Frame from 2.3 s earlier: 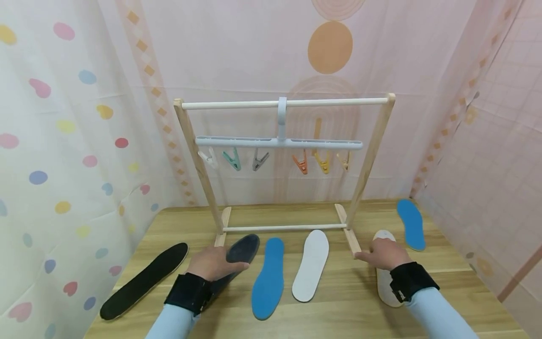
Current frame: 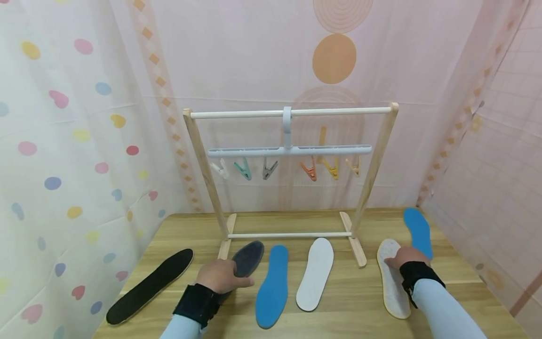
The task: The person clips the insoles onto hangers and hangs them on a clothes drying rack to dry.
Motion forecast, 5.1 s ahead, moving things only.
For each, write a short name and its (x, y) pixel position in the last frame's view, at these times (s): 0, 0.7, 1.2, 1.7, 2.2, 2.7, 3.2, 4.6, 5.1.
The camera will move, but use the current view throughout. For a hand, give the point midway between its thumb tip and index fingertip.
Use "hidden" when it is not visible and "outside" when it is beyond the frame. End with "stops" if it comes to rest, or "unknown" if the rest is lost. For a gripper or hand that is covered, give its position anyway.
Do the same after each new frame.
off-white insole with yellow underside: (392, 278) (394, 276) (394, 275) (394, 275) (394, 274) (390, 272) (387, 271) (349, 267) (336, 266)
left hand: (232, 280) (235, 280) (235, 280) (236, 279) (237, 277) (238, 277) (238, 276) (233, 272) (231, 262)
right hand: (379, 262) (380, 261) (379, 260) (382, 258) (383, 253) (377, 245) (372, 241) (336, 240) (324, 242)

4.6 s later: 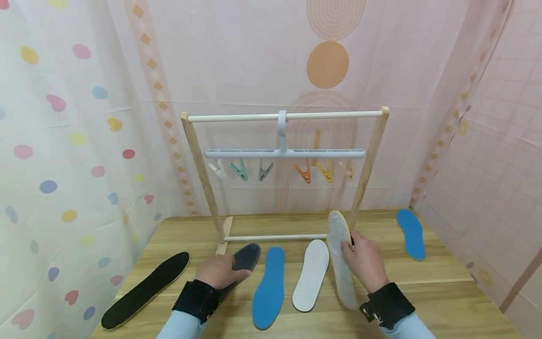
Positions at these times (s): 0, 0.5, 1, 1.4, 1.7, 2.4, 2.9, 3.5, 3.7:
off-white insole with yellow underside: (340, 260) (330, 259) (320, 260) (313, 260) (308, 260) (300, 259) (294, 259) stops
left hand: (230, 273) (228, 264) (220, 246) (217, 234) (216, 225) (211, 200) (207, 186) (209, 180) (210, 178)
right hand: (331, 240) (320, 243) (310, 245) (302, 243) (298, 242) (288, 240) (282, 241) stops

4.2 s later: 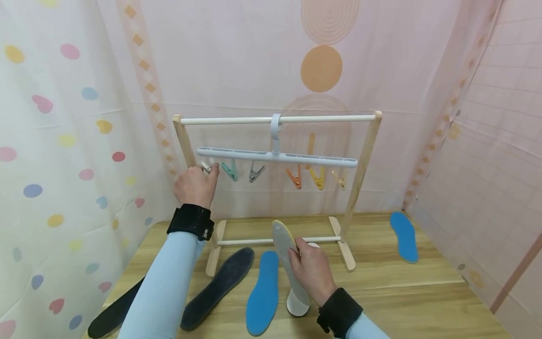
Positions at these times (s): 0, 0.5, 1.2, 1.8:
off-white insole with yellow underside: (288, 263) (288, 263) (298, 262) (307, 261)
right hand: (276, 246) (276, 246) (283, 246) (292, 247)

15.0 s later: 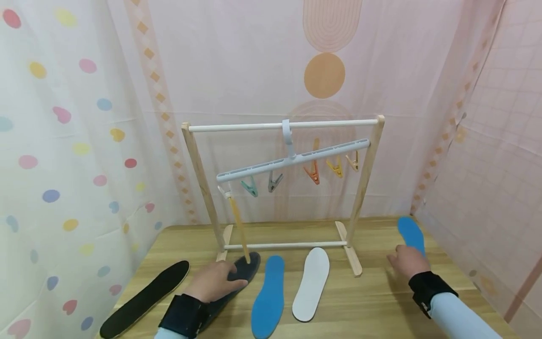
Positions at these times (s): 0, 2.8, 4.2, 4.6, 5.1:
blue insole: (413, 239) (414, 256) (410, 254) stops
right hand: (379, 255) (404, 269) (405, 266) (405, 269) (404, 263)

